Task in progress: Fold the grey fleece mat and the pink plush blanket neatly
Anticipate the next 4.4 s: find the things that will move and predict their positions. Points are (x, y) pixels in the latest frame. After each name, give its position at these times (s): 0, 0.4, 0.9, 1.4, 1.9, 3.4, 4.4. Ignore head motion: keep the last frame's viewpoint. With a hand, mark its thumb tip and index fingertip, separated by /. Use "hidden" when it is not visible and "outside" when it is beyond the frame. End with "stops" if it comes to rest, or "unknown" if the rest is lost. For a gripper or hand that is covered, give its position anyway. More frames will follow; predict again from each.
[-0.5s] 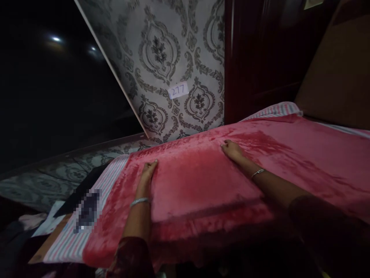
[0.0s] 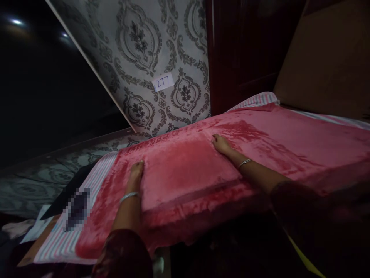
left hand: (145, 161)/(146, 165) (145, 182)/(143, 187) (146, 186)/(145, 191) unknown
right hand: (212, 141)/(212, 137) (222, 160)/(221, 150) (228, 165)/(227, 163) (224, 159)/(224, 149) (227, 160)/(227, 149) (193, 142)/(192, 139) (196, 177)/(190, 165)

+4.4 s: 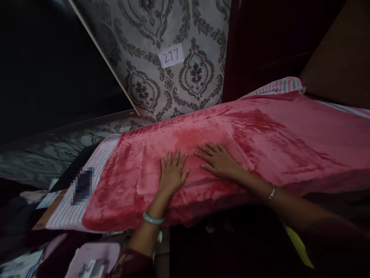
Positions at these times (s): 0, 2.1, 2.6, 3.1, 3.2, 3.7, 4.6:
folded pink plush blanket: (190, 157) (198, 159) (199, 156) stops
left hand: (188, 171)/(186, 155) (159, 132)/(158, 131) (191, 143)/(186, 135) (178, 140)/(176, 134) (171, 139)/(169, 135) (168, 140)/(167, 136) (199, 174)/(196, 158)
right hand: (200, 166)/(194, 153) (216, 120)/(214, 117) (194, 137)/(191, 132) (202, 131)/(201, 127) (207, 129)/(206, 125) (210, 128)/(208, 125) (207, 168)/(201, 155)

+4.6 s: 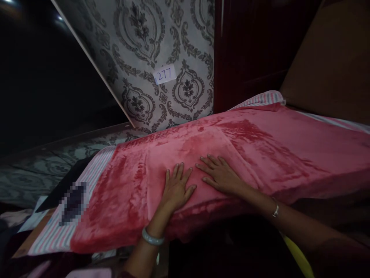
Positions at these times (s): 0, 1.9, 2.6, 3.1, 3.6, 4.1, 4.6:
left hand: (195, 186)/(192, 170) (153, 170)/(152, 171) (172, 153)/(167, 146) (166, 152)/(161, 149) (158, 152)/(153, 150) (201, 140)/(194, 134) (188, 148)/(181, 142)
right hand: (203, 179)/(196, 166) (225, 147)/(221, 147) (202, 138)/(202, 130) (202, 141)/(202, 136) stops

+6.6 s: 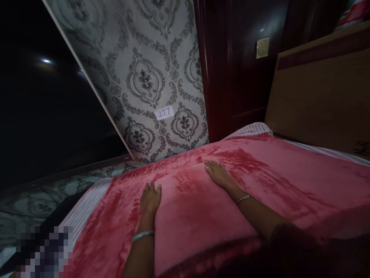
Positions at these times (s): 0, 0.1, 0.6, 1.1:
left hand: (158, 185)/(151, 182) (158, 185)/(152, 182) (175, 176)/(168, 170) (199, 179)/(192, 171)

